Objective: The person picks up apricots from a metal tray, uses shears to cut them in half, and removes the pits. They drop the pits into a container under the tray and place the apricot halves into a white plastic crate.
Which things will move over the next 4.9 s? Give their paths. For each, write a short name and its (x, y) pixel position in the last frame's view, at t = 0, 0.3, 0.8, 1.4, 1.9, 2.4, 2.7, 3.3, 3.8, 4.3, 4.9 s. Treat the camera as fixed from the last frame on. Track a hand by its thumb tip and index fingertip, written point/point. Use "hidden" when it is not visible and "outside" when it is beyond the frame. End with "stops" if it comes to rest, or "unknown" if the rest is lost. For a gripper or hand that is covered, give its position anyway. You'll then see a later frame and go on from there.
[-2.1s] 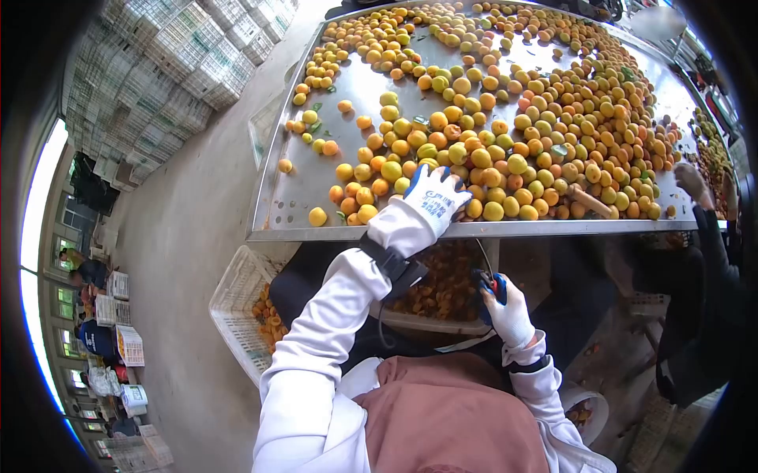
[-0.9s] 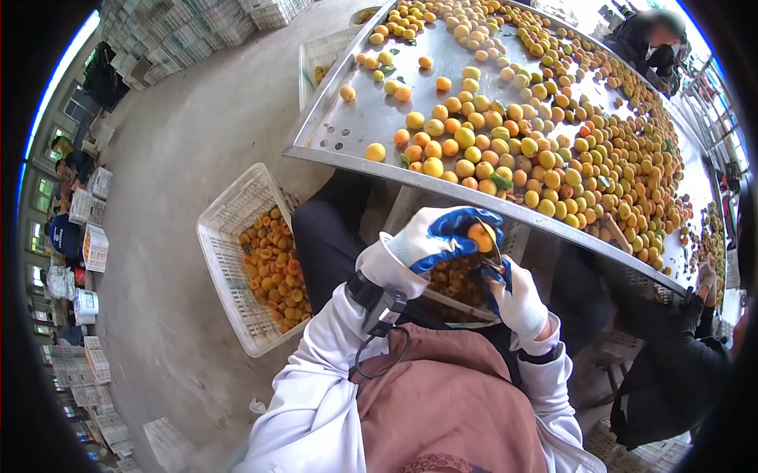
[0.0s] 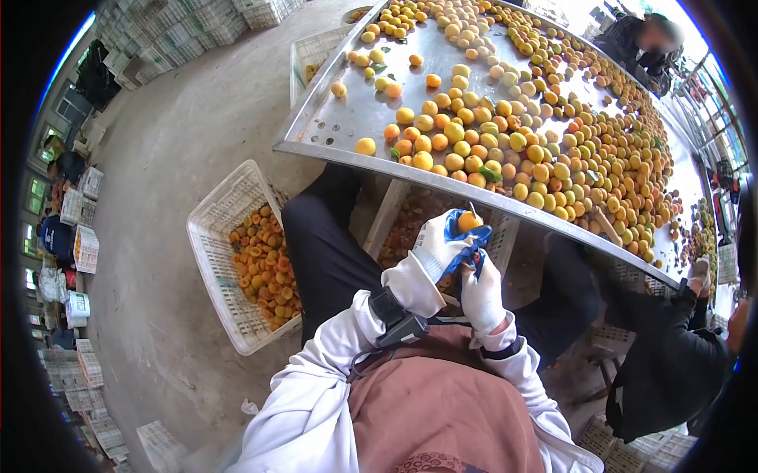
curved-blade cutting tool: (477, 246) (473, 247) (512, 235) (501, 242) (499, 242) (502, 241) (545, 226) (545, 221) (572, 215) (556, 212) (486, 217)
orange apricot: (469, 222) (466, 231) (482, 246) (476, 250) (468, 240) (460, 241) (472, 248) (479, 244) (486, 236) (485, 225) (478, 221)
left hand: (477, 229)/(473, 221) (475, 230)/(478, 232) (487, 262)/(480, 229) (474, 269)/(480, 235) (449, 222)/(464, 222) (450, 216)/(464, 225) (467, 225)/(482, 234) (473, 224)/(483, 233) (482, 218)/(487, 229) (481, 207)/(485, 214) (472, 206)/(476, 207)
right hand: (467, 261)/(461, 253) (465, 264)/(452, 267) (498, 244)/(490, 236) (492, 251)/(479, 253) (478, 247)/(471, 238) (485, 245)/(488, 233) (535, 226)/(515, 227) (539, 215)/(521, 221) (570, 210)/(554, 220) (553, 207)/(542, 224) (469, 235)/(481, 213)

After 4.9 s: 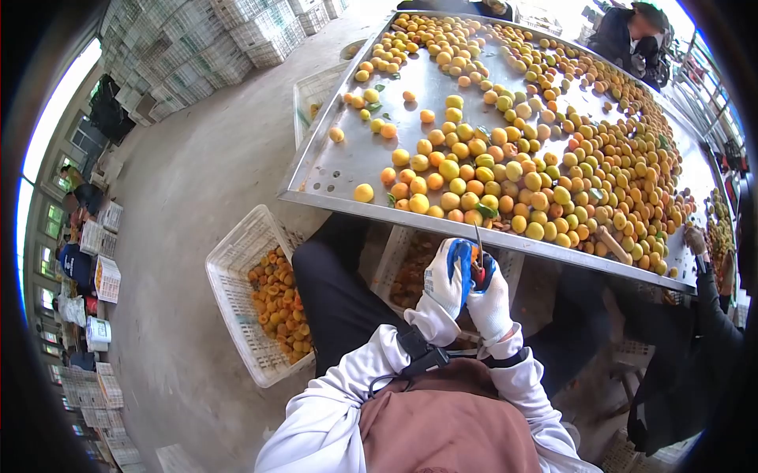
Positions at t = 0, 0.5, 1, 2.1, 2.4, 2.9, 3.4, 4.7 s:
curved-blade cutting tool: (480, 257) (484, 283) (485, 299) (490, 288) (492, 286) (493, 286) (491, 280) (491, 289)
orange apricot: (469, 263) (265, 267) hidden hidden hidden hidden hidden hidden
yellow apricot: (364, 193) (364, 193) (368, 190) (475, 267) (488, 265) (490, 268) (482, 265) (483, 269)
left hand: (462, 249)/(468, 249) (274, 263)/(263, 258) (374, 194)/(359, 188) (476, 290)/(479, 252) (483, 268)/(494, 258) (479, 265)/(496, 264) (490, 268)/(491, 262) (493, 272)/(489, 277)
right hand: (463, 276)/(475, 253) (478, 293)/(489, 290) (480, 308)/(490, 301) (474, 307)/(475, 298) (475, 296)/(482, 285) (483, 301)/(479, 289) (479, 298)/(474, 288) (480, 302)/(470, 301)

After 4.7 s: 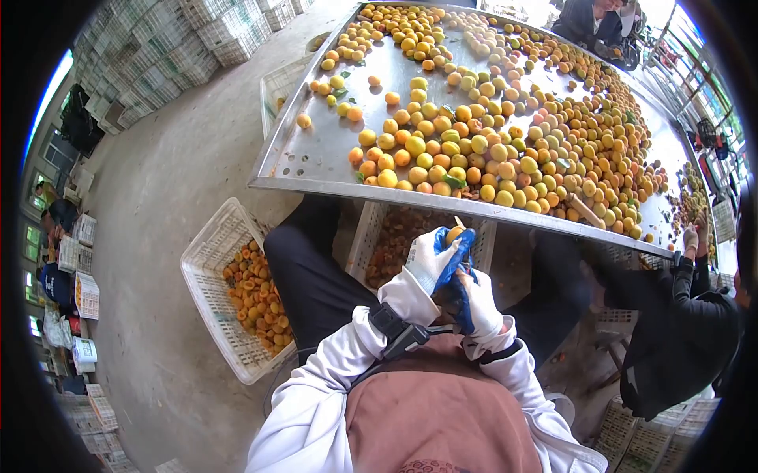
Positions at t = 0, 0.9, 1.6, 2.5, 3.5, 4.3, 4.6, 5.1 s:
curved-blade cutting tool: (465, 254) (481, 245) (469, 248) (539, 216) (540, 218) (500, 231) (491, 241) (509, 244)
yellow apricot: (456, 236) (465, 278) (441, 246) (454, 258) (465, 266) (447, 282) (450, 281) (455, 280)
left hand: (466, 237)/(463, 243) (473, 288)/(481, 258) (429, 222)/(449, 224) (467, 258)/(456, 255) (464, 244)/(477, 258) (458, 284)/(455, 278) (455, 274)/(464, 279) (463, 275)/(462, 278)
right hand: (456, 267)/(446, 268) (472, 261)/(459, 262) (452, 255)/(464, 239) (534, 204)/(509, 204) (530, 202)/(518, 222) (484, 220)/(473, 234) (480, 231)/(468, 241) (500, 235)/(491, 242)

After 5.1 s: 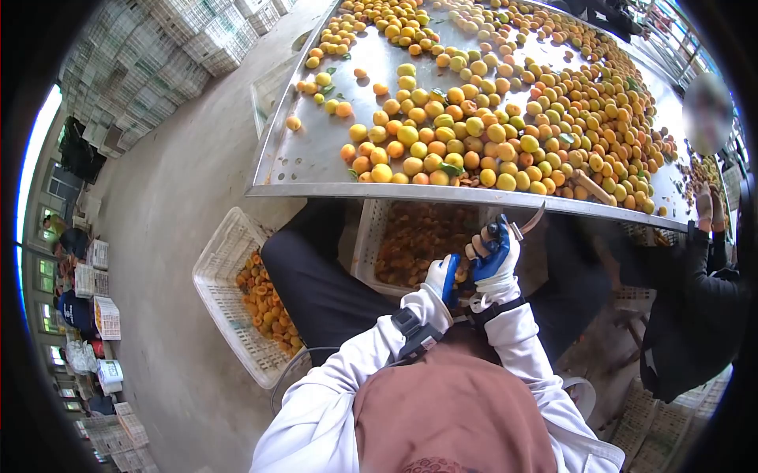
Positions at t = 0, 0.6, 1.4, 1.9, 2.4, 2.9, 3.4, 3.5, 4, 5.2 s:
curved-blade cutting tool: (514, 231) (483, 215) (503, 234) (511, 219) (504, 220) (496, 223) (497, 237) (518, 235) (542, 244) (550, 258)
yellow apricot: (461, 272) (445, 244) (439, 266) (449, 236) (445, 240) (440, 244) (445, 264) (455, 264) (478, 279) (480, 265)
left hand: (468, 266)/(468, 269) (426, 229)/(442, 240) (461, 274)/(462, 251) (440, 230)/(447, 237) (435, 232)/(444, 233) (430, 226)/(446, 232) (443, 245)/(451, 262) (448, 242)/(454, 270) (472, 257)/(480, 262) (475, 256)/(488, 253)
right hand: (503, 221)/(494, 230) (474, 200)/(459, 210) (493, 221)/(477, 249) (497, 200)/(481, 203) (492, 197)/(475, 217) (483, 202)/(471, 233) (491, 223)/(476, 244) (510, 223)/(495, 239) (533, 229)/(513, 238) (538, 247)/(524, 256)

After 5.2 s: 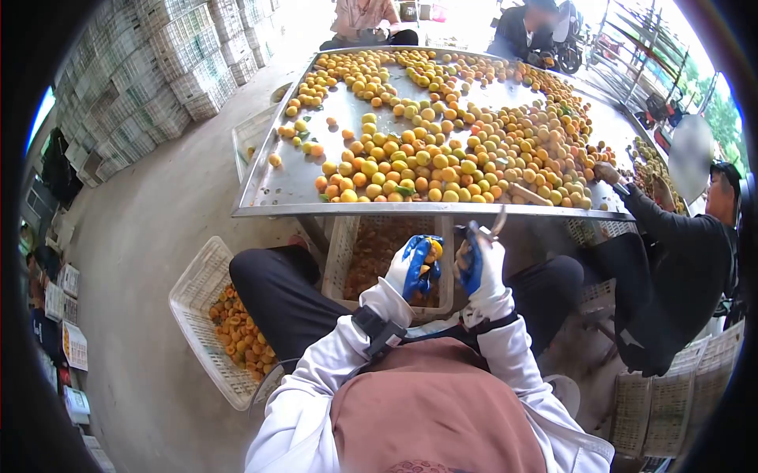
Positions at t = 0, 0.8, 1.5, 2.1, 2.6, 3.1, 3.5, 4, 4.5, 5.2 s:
curved-blade cutting tool: (488, 234) (460, 247) (498, 204) (457, 222) (474, 207) (482, 197) (468, 201) (470, 201) (431, 230) (438, 246)
yellow apricot: (432, 252) (436, 249) (423, 236) (419, 231) (416, 226) (423, 227) (418, 243) (399, 228) (411, 235) (397, 234)
left hand: (426, 243)/(438, 243) (435, 265)/(433, 232) (426, 229)/(435, 232) (419, 224)/(423, 221) (413, 216)/(426, 225) (415, 215)/(427, 223) (413, 225)/(423, 229) (387, 212)/(405, 219) (408, 235)/(408, 224) (391, 228)/(401, 230)
right hand: (475, 226)/(466, 237) (447, 247)/(439, 250) (484, 193)/(460, 194) (445, 200)/(436, 200) (440, 208)/(446, 186) (479, 187)/(455, 192) (461, 189)/(445, 202) (459, 196)/(446, 210) (415, 239)/(414, 238) (423, 249)/(421, 252)

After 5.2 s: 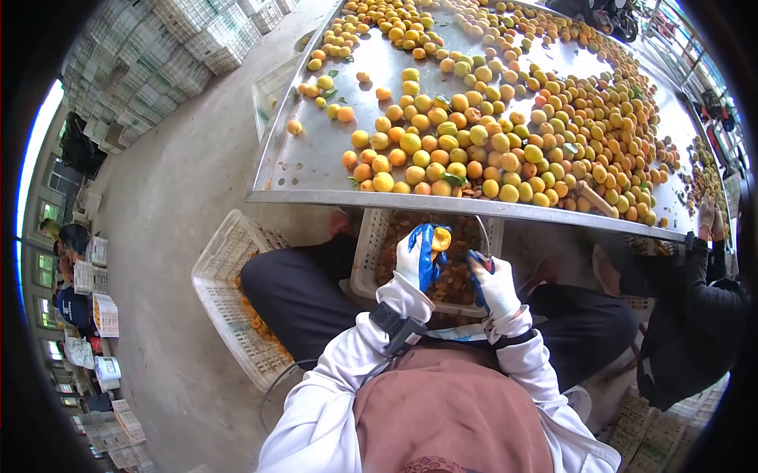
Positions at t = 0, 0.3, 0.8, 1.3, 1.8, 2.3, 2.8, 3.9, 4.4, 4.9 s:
curved-blade cutting tool: (487, 258) (478, 251) (468, 258) (465, 257) (451, 266) (462, 278) (480, 256) (469, 252) (484, 254) (479, 255)
yellow apricot: (441, 240) (460, 251) (455, 255) (243, 237) hidden hidden hidden hidden hidden hidden
yellow apricot: hidden hidden hidden hidden hidden (513, 137) (445, 210) (459, 236) (481, 236) (477, 241)
left hand: (433, 231)/(445, 234) (455, 250)/(454, 237) (449, 246)/(452, 242) (227, 228)/(239, 218) (358, 179)/(356, 136) (506, 161)/(528, 143) (443, 220)/(446, 187) (462, 241)/(469, 235) (474, 238)/(485, 234) (485, 243)/(485, 247)
right hand: (469, 260)/(466, 262) (459, 258)/(460, 261) (460, 264)/(469, 260) (458, 269)/(462, 264) (451, 275)/(459, 273) (465, 292)/(473, 285) (479, 274)/(476, 261) (459, 272)/(449, 277) (470, 268)/(461, 263) (472, 271)/(460, 268)

